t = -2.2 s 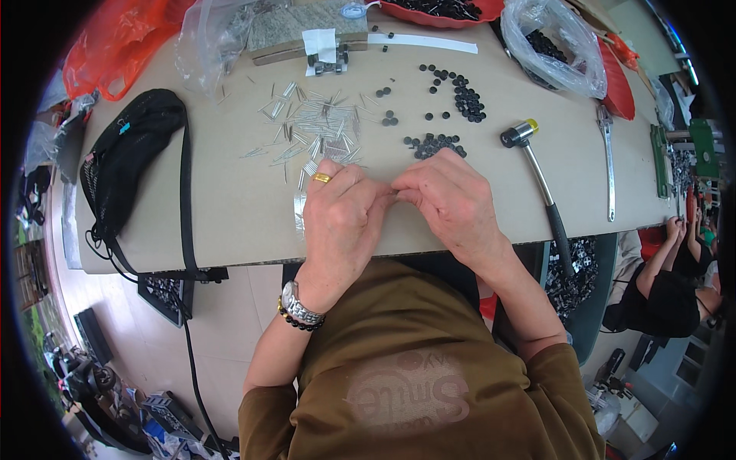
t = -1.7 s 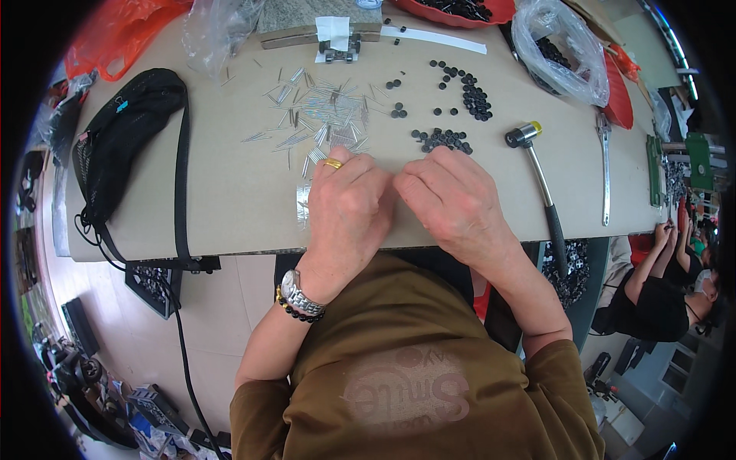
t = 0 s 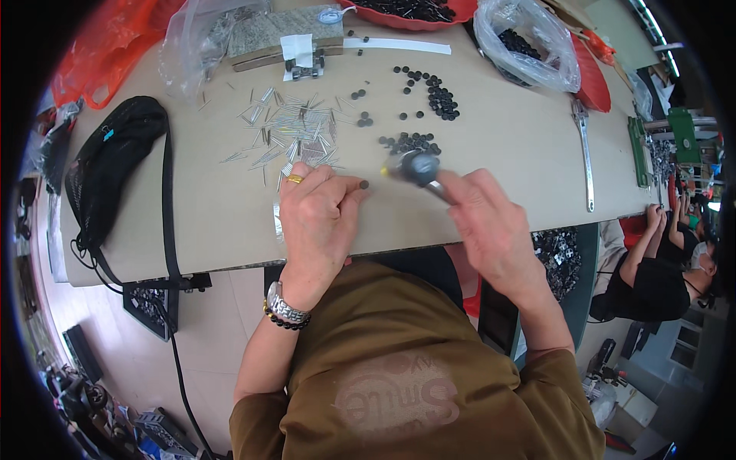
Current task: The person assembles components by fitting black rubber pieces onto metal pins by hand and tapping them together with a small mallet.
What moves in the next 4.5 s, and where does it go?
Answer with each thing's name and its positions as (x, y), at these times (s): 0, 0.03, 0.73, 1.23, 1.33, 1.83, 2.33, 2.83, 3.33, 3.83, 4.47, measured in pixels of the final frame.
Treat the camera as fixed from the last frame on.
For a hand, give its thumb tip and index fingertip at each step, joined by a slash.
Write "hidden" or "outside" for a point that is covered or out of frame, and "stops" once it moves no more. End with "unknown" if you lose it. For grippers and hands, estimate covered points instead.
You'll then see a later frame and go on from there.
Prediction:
small mallet with yellow tip: (458, 205) (453, 208) (454, 183) (523, 169) (523, 165) (522, 173) stops
metal pin with black rubber end: (362, 187) (363, 187) (364, 175) (414, 5) hidden hidden hidden hidden hidden hidden hidden
left hand: (355, 190)/(356, 186) (355, 190)/(356, 186) (357, 181)/(358, 181) (410, 3)/outside outside (334, 107)/(330, 102) (328, 128)/(325, 122) (352, 36)/(347, 31) outside (368, 13)/(370, 8) outside
right hand: (462, 201)/(452, 162) (449, 209)/(433, 170) (453, 190)/(436, 150) (513, 163)/(518, 138) (512, 161)/(516, 135) (508, 168)/(513, 141) (505, 169)/(513, 142) (504, 172)/(513, 145) (507, 173)/(513, 145) stops

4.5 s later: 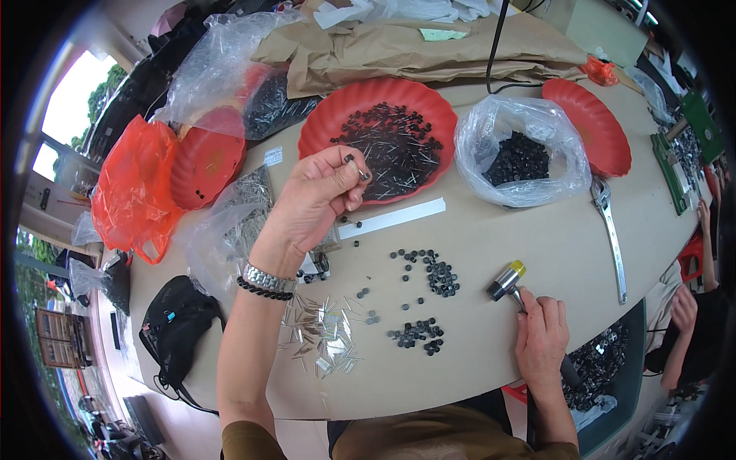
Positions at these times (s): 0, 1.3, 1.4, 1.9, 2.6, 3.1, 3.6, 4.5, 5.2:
metal pin with two black rubber ends: (357, 168) (310, 278) (310, 277) (310, 274) (311, 274) (311, 274) (311, 274) (320, 274) (319, 274)
left hand: (357, 162)/(361, 167) (311, 291)/(310, 282) (311, 292)/(311, 281) (313, 289)/(313, 281) (315, 281)/(301, 283) (316, 283)/(305, 286) (319, 282)/(307, 284) (317, 280)/(313, 280) (312, 275)/(309, 278)
right hand: (523, 316)/(526, 288) (529, 307)/(531, 283) (529, 307)/(530, 283) (530, 307)/(531, 284) (529, 309)/(531, 285) (530, 309)/(532, 284) (539, 313)/(542, 292) (355, 289)/(345, 271) (353, 287)/(343, 274)

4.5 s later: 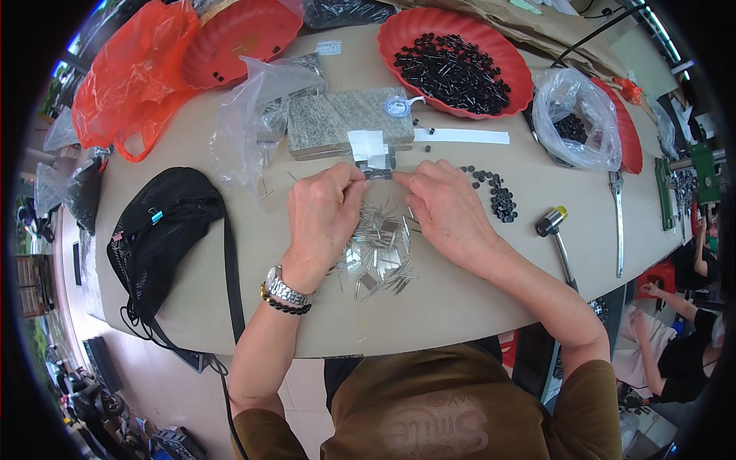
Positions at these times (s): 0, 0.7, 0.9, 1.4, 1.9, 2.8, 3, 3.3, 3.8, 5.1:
metal pin with two black rubber ends: (377, 175) (375, 175) (376, 174) (364, 176) (361, 175) (357, 174) (362, 174) hidden hidden hidden
left hand: (364, 183)/(358, 183) (358, 178)/(352, 181) (357, 178)/(351, 180) (350, 183)/(358, 168) (356, 177)/(364, 161) (346, 181)/(357, 163) (346, 180)/(357, 162) (345, 181)/(358, 165) (340, 177)/(349, 162) (396, 271)/(399, 271)
right hand: (409, 200)/(398, 179) (406, 197)/(395, 182) (408, 195)/(398, 181) (393, 191)/(391, 180) (395, 182)/(391, 172) (385, 183)/(385, 174) (394, 187)/(393, 176) (477, 105)/(477, 97) (540, 210)/(543, 206) (439, 286)/(445, 283)

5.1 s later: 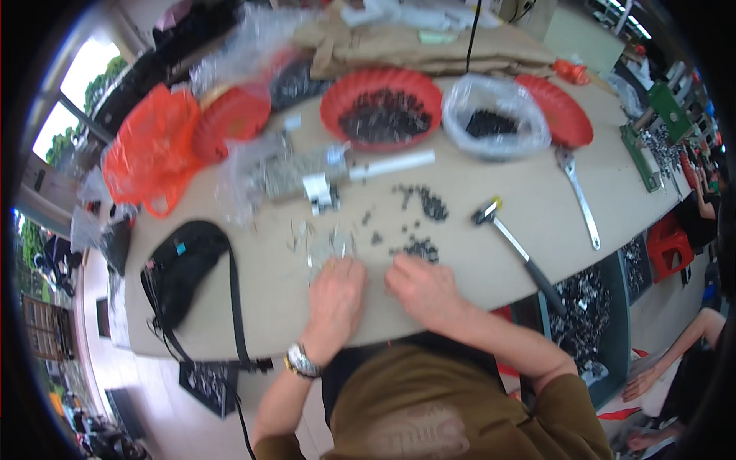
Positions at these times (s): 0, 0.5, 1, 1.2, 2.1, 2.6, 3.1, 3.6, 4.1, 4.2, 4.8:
metal pin: hidden hidden hidden (346, 271) (379, 298) (380, 299) (384, 302) hidden hidden hidden (394, 295)
black rubber disc: hidden (393, 280) (390, 281) (389, 284) (384, 298) (384, 299) hidden hidden hidden hidden hidden
black rubber disc: hidden hidden hidden hidden hidden hidden hidden hidden (426, 270) (427, 266) (407, 283)
left hand: (358, 281)/(359, 279) (356, 275)/(353, 275) (349, 263)/(348, 264) (338, 269)/(344, 268) (374, 293)/(371, 293) (377, 297)/(373, 297) (374, 300)/(376, 298) (379, 310)/(383, 303) (404, 295)/(401, 298) (406, 290)/(402, 295) (391, 300)/(388, 303)
right hand: (396, 289)/(400, 285) (442, 273)/(434, 266) (406, 287)/(399, 276) (395, 288)/(395, 280) (483, 246)/(480, 242) (492, 247)/(489, 244) (447, 257)/(445, 250) (418, 261)/(417, 257) (432, 263)/(434, 262) (432, 259)/(432, 256) (412, 284)/(409, 279)

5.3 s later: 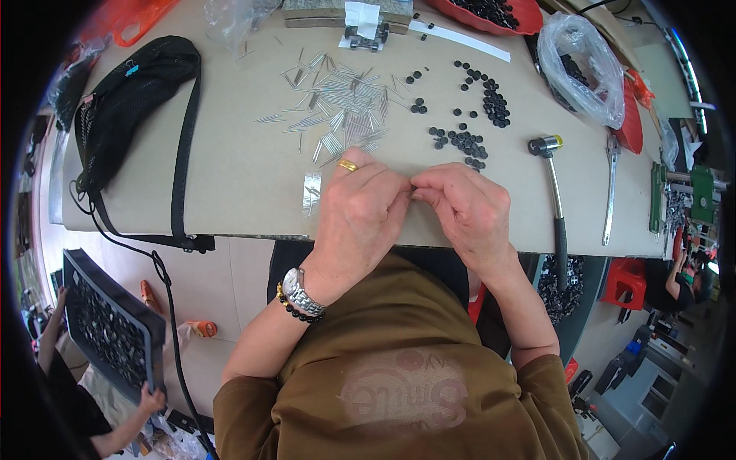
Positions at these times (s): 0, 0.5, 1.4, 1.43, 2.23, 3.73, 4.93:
small mallet with yellow tip: (558, 205) (558, 205) (500, 245) (496, 245) (554, 203) (567, 206) (567, 206)
left hand: (399, 192)/(400, 192) (398, 190)/(400, 190) (396, 193)/(397, 190) (395, 195)/(397, 191) (396, 189)/(395, 189) (403, 135)/(437, 109) (341, 167)/(348, 153)
right hand: (421, 196)/(425, 185) (421, 202)/(420, 181) (485, 239)/(485, 207) (476, 246)/(474, 212) (531, 195)/(537, 169) (539, 184)/(550, 169) (506, 32)/outside

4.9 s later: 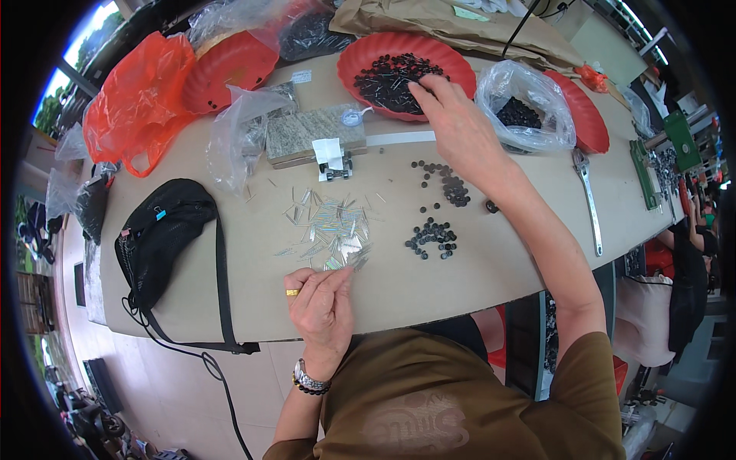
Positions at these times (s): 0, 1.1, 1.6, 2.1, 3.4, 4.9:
pile of black rubber discs: (440, 213) (429, 219) (430, 226) (448, 230) stops
left hand: (346, 278)/(348, 269) (385, 280)/(374, 236) (362, 266)/(353, 230) (306, 364)/(310, 367) (307, 394)/(302, 384) (361, 332)/(363, 322)
right hand: (442, 118)/(421, 90) (411, 249)/(424, 188) (410, 263)/(417, 195) (484, 343)/(487, 337) (480, 352)/(478, 347) (419, 276)/(398, 267)

